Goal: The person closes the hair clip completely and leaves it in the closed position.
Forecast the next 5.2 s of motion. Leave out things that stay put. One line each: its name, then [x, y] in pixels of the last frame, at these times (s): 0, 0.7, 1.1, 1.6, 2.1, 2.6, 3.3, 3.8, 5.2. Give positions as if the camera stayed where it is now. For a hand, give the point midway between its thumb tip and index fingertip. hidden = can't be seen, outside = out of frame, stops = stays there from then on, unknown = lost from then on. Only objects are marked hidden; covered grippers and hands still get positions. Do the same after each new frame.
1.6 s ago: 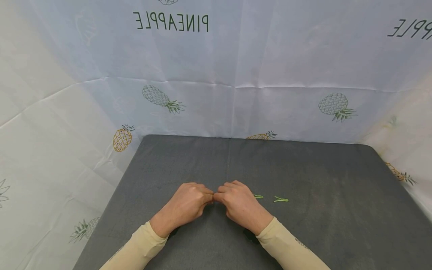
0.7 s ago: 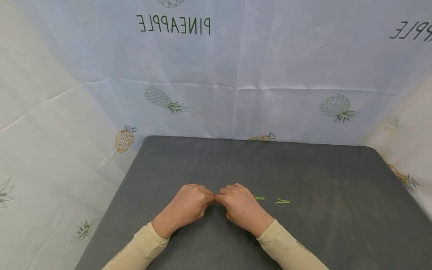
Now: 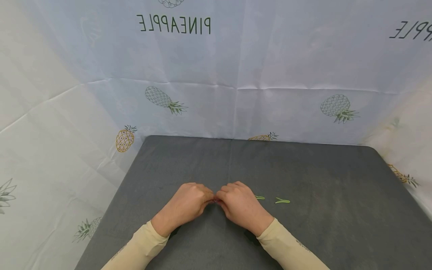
left hand: [211, 207] [213, 203] [214, 200] [230, 196] [237, 201] [239, 200] [238, 198] [238, 200] [237, 202]
right hand: [216, 205] [223, 201] [241, 200] [242, 201] [243, 202] [245, 199] [245, 199] stops

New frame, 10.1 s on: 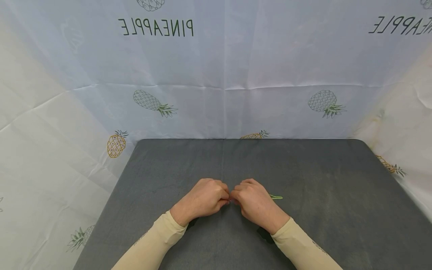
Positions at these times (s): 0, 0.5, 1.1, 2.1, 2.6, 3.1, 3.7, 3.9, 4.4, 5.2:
left hand: [228, 204] [229, 204] [227, 203] [230, 200] [229, 200] [243, 196] [249, 200] stops
right hand: [236, 204] [236, 205] [233, 204] [234, 202] [245, 199] [256, 201] [256, 197] stops

